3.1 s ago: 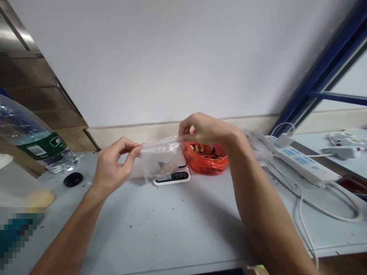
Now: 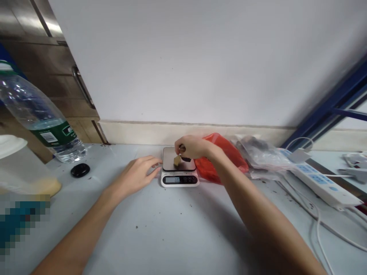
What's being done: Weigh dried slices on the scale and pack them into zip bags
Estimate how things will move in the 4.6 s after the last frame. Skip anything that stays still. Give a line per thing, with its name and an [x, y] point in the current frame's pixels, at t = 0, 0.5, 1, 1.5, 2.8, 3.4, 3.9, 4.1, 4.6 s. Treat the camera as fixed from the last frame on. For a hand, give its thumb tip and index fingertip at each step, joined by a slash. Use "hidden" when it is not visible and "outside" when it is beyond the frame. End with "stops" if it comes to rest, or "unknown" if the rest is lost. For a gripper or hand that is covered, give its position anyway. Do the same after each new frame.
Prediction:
clear zip bag: [151, 168] hidden hidden hidden [148, 163] [155, 160] [155, 158] [156, 159] [157, 160]
left hand: [159, 167]/[163, 167] [163, 168]/[165, 169] [163, 168]/[165, 170] [163, 169]/[166, 170] [158, 155]/[150, 150] [169, 177]/[159, 140] [166, 171]/[154, 142] [167, 172]/[158, 142] [166, 172]/[158, 143]
right hand: [186, 155]/[177, 157] [204, 145]/[195, 141] [215, 161]/[210, 160] [194, 150]/[187, 146] [167, 155]/[161, 159] [157, 160]/[167, 160] [183, 167]/[176, 158] [187, 162]/[175, 157] [185, 161]/[176, 162]

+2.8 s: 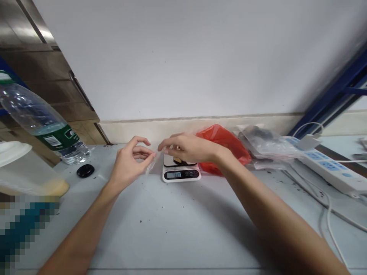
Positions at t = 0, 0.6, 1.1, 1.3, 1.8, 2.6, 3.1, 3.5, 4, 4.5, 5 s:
clear zip bag: [146, 160] [152, 157] [153, 154] [155, 155] stops
portion of dried slices: [180, 160] [180, 160] [180, 160] [178, 154] stops
left hand: [156, 152]/[149, 147] [169, 173]/[157, 136] [166, 167]/[153, 139] [167, 168]/[157, 139] [167, 168]/[156, 140] stops
right hand: [166, 151]/[160, 155] [155, 156]/[165, 156] [184, 162]/[176, 153] [188, 157]/[175, 153] [185, 156]/[176, 157] [178, 149]/[177, 150] [184, 145]/[181, 145] [193, 155]/[187, 153] [197, 148]/[190, 145] [212, 135]/[206, 132] [189, 159]/[173, 145]

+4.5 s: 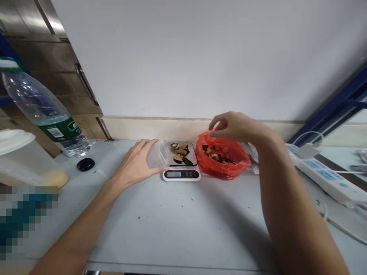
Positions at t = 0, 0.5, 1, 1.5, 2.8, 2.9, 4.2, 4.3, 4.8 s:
clear zip bag: [158, 155] [158, 155] [159, 156] [161, 158] [158, 155] [159, 155] [184, 148] [183, 155] [186, 154]
portion of dried slices: [181, 154] [181, 154] [183, 153] [182, 147] [183, 151] [183, 150] [182, 158] [179, 166] [185, 162]
left hand: [167, 167]/[159, 142] [166, 166]/[159, 141] [167, 167]/[161, 142] [170, 170]/[164, 145] [168, 164]/[159, 142] [168, 165]/[160, 143] [177, 131]/[172, 136] [176, 135]/[173, 141] [179, 137]/[180, 146]
right hand: [215, 136]/[209, 134] [191, 159]/[175, 144] [191, 156]/[180, 156] [186, 148]/[178, 149] [184, 153]/[177, 154] [184, 151]/[177, 152] [195, 133]/[199, 128] [192, 136]/[190, 130] [183, 140]/[193, 141]

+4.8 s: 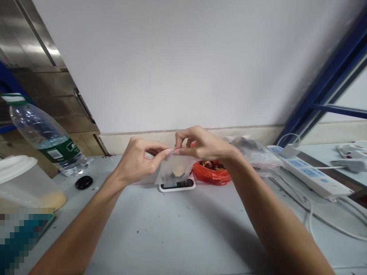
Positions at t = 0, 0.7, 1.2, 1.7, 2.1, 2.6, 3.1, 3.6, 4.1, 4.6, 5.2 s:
clear zip bag: [175, 167] [184, 176] [178, 162] [246, 136] [250, 147] [254, 147] stops
red plastic bag of dried slices: [212, 170] [212, 170] [212, 170] [212, 170] [212, 170] [212, 170] [213, 165] [213, 160] stops
portion of dried slices: [177, 173] [179, 183] [170, 171] [204, 160] [227, 152] [254, 142] stops
left hand: [170, 152]/[171, 159] [176, 153]/[179, 158] [161, 138]/[161, 144] [249, 132]/[245, 124] [218, 157]/[205, 167] [185, 169]/[176, 180] [173, 170]/[172, 177] [202, 164]/[201, 164] [205, 169]/[201, 159] [197, 173]/[203, 180] [195, 167]/[202, 171]
right hand: [173, 154]/[182, 154] [184, 155]/[188, 160] [222, 158]/[226, 164] [239, 138]/[225, 139] [246, 157]/[241, 137] [214, 158]/[214, 158] unknown

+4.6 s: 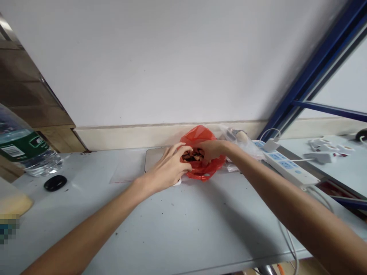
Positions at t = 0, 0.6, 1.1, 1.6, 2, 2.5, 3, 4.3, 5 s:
portion of dried slices: hidden hidden hidden hidden [200, 148] [155, 153] [154, 163] stops
left hand: [182, 169]/[189, 176] [180, 164]/[187, 167] [180, 172]/[189, 172] [173, 176]/[184, 170] [181, 181]/[193, 175] [136, 163]/[140, 160] [133, 167]/[137, 166] [132, 177]/[131, 183] [132, 177]/[131, 182]
right hand: [204, 167]/[190, 156] [201, 169]/[192, 153] [193, 169]/[184, 158] unknown

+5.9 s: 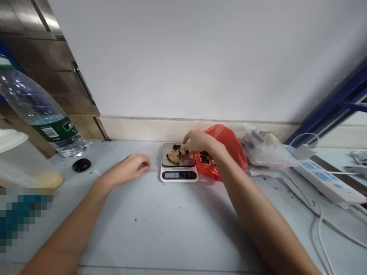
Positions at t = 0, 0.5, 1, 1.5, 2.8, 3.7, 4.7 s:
clear zip bag: [150, 162] [147, 154] [155, 154] [156, 157] [155, 159] [153, 157] [152, 157]
left hand: [149, 167]/[148, 173] [149, 150]/[142, 146] [154, 147]/[137, 144] [170, 178]/[161, 131] [164, 171]/[160, 147] [160, 167]/[158, 146] [160, 168]/[156, 146]
right hand: [187, 151]/[183, 151] [181, 139]/[176, 141] [168, 152]/[159, 149] [155, 164]/[165, 157] [210, 137]/[203, 129] [190, 142]/[181, 140] [174, 160]/[174, 160]

